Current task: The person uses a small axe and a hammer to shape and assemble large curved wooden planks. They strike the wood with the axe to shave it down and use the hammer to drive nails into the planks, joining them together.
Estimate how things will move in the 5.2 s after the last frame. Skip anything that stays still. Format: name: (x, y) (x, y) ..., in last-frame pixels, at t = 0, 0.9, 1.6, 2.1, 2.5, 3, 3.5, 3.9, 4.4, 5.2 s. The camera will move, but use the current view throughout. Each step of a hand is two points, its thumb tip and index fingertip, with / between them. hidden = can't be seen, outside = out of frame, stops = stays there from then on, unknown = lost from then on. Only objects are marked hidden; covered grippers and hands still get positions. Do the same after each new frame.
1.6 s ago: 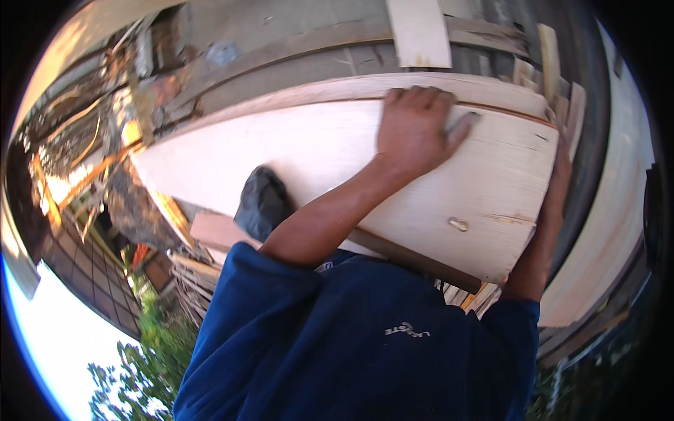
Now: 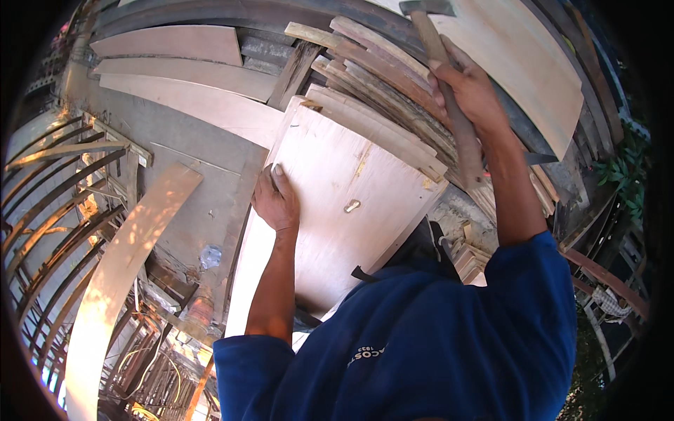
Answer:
small axe with wooden handle: (448, 89) (372, 122) (336, 55) (329, 58) (331, 58) (441, 86) (365, 100) (347, 69) (348, 105) (357, 137)
long pale plywood plank: (321, 242) (326, 249) (338, 250) (342, 248) (339, 250) (326, 251) (318, 248) (280, 283) stops
right hand: (424, 73)/(431, 49) (380, 112)/(372, 79) (364, 69)/(344, 45) (352, 54)/(342, 44) (361, 62)/(355, 47) (392, 113)/(392, 95) (384, 106)/(386, 96) (373, 96)/(372, 83) (373, 100)/(372, 85) (379, 158)/(389, 145)

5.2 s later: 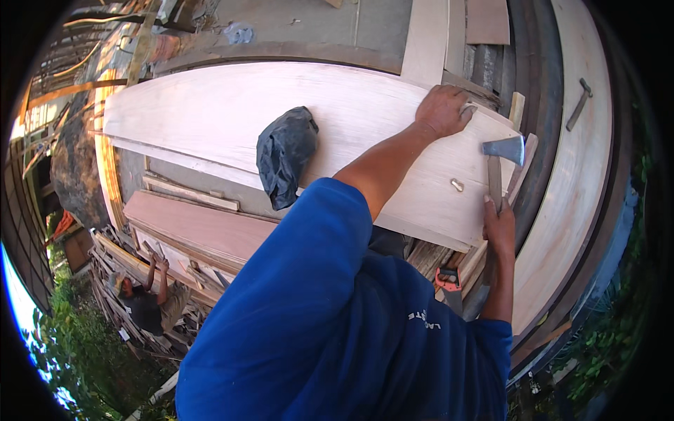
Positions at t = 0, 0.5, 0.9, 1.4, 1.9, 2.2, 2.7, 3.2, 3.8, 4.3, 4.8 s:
small axe with wooden handle: (495, 179) (473, 196) (484, 187) (486, 179) (484, 178) (488, 179) (480, 185) (474, 175) (477, 179) (432, 205) (308, 138)
black plastic bag: (285, 154) (296, 149) (315, 139) (319, 128) (327, 130) (330, 133) (319, 145) (296, 153) (289, 158) stops
bunch of small nails: hidden hidden hidden hidden hidden hidden hidden (264, 152) (229, 140) (205, 136) (198, 135)
left hand: (471, 112)/(464, 103) (289, 164)/(291, 160) (302, 149)/(304, 140) (318, 139)/(319, 137) (333, 132)/(336, 129) (333, 128)/(333, 127) (302, 131)/(301, 127) (272, 129)/(280, 119) (241, 115)/(244, 111) (211, 115)/(213, 109) (194, 116)/(198, 111)
right hand: (487, 199)/(490, 203) (456, 200)/(472, 209) (466, 193)/(483, 203) (464, 185)/(483, 194) (466, 185)/(483, 193) (465, 187)/(484, 197) (453, 185)/(473, 195) (456, 188)/(476, 197) (459, 189)/(477, 199) (426, 197)/(423, 203) (286, 167)/(309, 153)

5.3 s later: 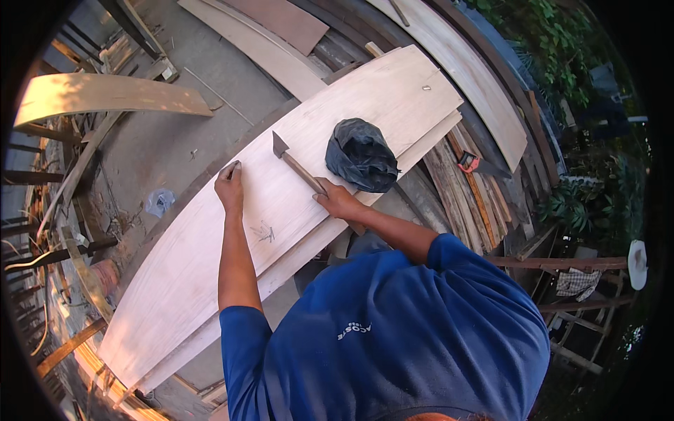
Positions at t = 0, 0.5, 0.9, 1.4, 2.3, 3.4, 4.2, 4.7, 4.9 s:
small axe with wooden handle: (305, 176) (319, 180) (278, 141) (275, 149) (279, 146) (362, 202) (355, 205) (346, 214) (345, 214)
left hand: (239, 164)/(236, 161) (250, 140)/(247, 138) (253, 142)/(251, 140) (254, 146)/(252, 141) (274, 233)/(261, 221) (290, 230)/(283, 225) (308, 214)/(304, 213) stops
right hand: (315, 195)/(315, 176) (330, 202)/(329, 196) (295, 164)/(299, 146) (295, 167)/(299, 153) (297, 167)/(305, 158) (381, 221)/(384, 214) (380, 223)/(380, 213) (376, 230)/(374, 215) (373, 227)/(373, 213)

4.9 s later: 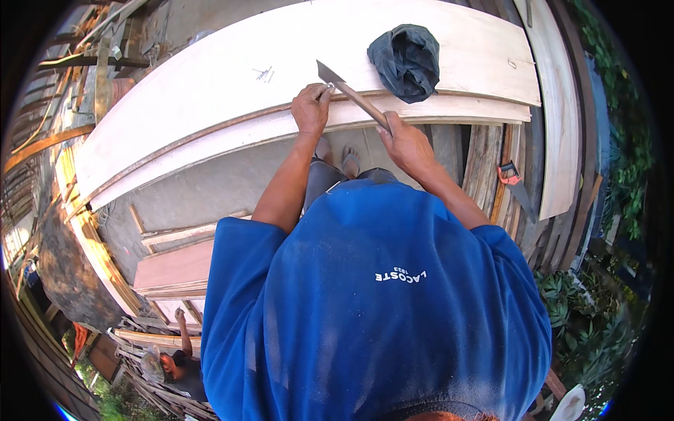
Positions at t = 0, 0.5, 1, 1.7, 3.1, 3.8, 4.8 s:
small axe with wooden handle: (360, 101) (361, 103) (369, 103) (371, 94) (130, 95) (125, 98) (232, 131)
left hand: (331, 90)/(327, 88) (281, 82)/(275, 66) (272, 80)/(269, 79) (276, 82)/(277, 80) (128, 99)/(128, 98) (122, 110)/(118, 104) (217, 104)/(218, 87)
right hand: (380, 130)/(389, 120) (381, 128)/(391, 117) (388, 134)/(398, 128) (379, 119)/(387, 122) (134, 108)/(144, 100) (132, 103)/(136, 95) (233, 159)/(244, 156)

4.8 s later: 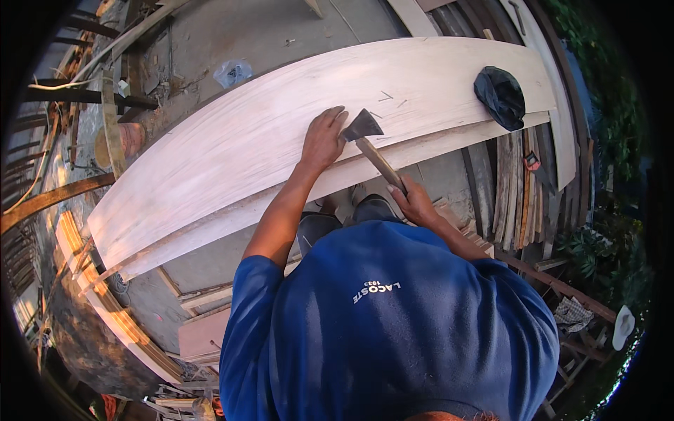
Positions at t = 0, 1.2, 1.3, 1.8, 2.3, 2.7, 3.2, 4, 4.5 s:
small axe with wooden handle: (377, 160) (294, 190) (288, 190) (234, 205) (208, 213) (199, 213) (216, 212) (419, 202) (443, 184)
left hand: (341, 132)/(343, 113) (210, 214)/(209, 211) (207, 213)/(206, 211) (196, 210)/(195, 208) (199, 210)/(198, 206) (195, 227)/(184, 213) (194, 232)/(187, 215) (371, 139)/(370, 134) (379, 104)/(374, 101)
right hand: (389, 188)/(395, 184) (317, 204)/(325, 197) (312, 206)/(320, 199) (255, 224)/(266, 215) (232, 227)/(238, 214) (216, 233)/(218, 217) (237, 220)/(242, 208) (417, 226)/(422, 226) (440, 205)/(441, 206)

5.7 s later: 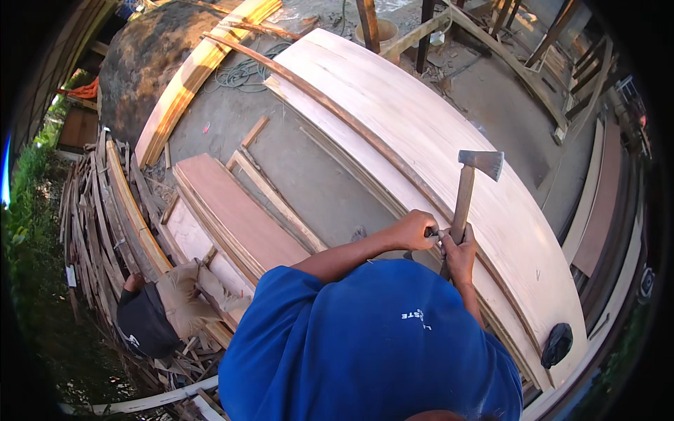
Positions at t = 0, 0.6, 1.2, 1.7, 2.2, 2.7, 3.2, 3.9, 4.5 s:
small axe with wooden handle: (463, 200) (341, 129) (299, 96) (313, 64) (307, 75) (289, 59) (288, 68) (305, 85) (300, 84)
long pale plywood plank: (474, 174) (474, 174) (474, 174) (474, 174) (474, 174) (474, 174) (474, 174) (351, 67) (353, 86)
bunch of small nails: (435, 234) (319, 159) (294, 112) hidden hidden hidden hidden hidden hidden
left hand: (432, 243)/(432, 234) (332, 170)/(333, 169) (305, 134)/(306, 135) (274, 77)/(277, 80) (289, 64)/(290, 64) (288, 67)/(290, 66) (288, 62)/(288, 65) (294, 54)/(285, 64) (283, 70)/(276, 77)
right hand: (440, 230)/(448, 226) (334, 161)/(343, 154) (301, 116)/(309, 115) (306, 76)/(314, 79) (296, 82)/(301, 91) (283, 68)/(293, 67) (287, 77)/(294, 77) (293, 91)/(298, 98) (289, 91)/(295, 97)

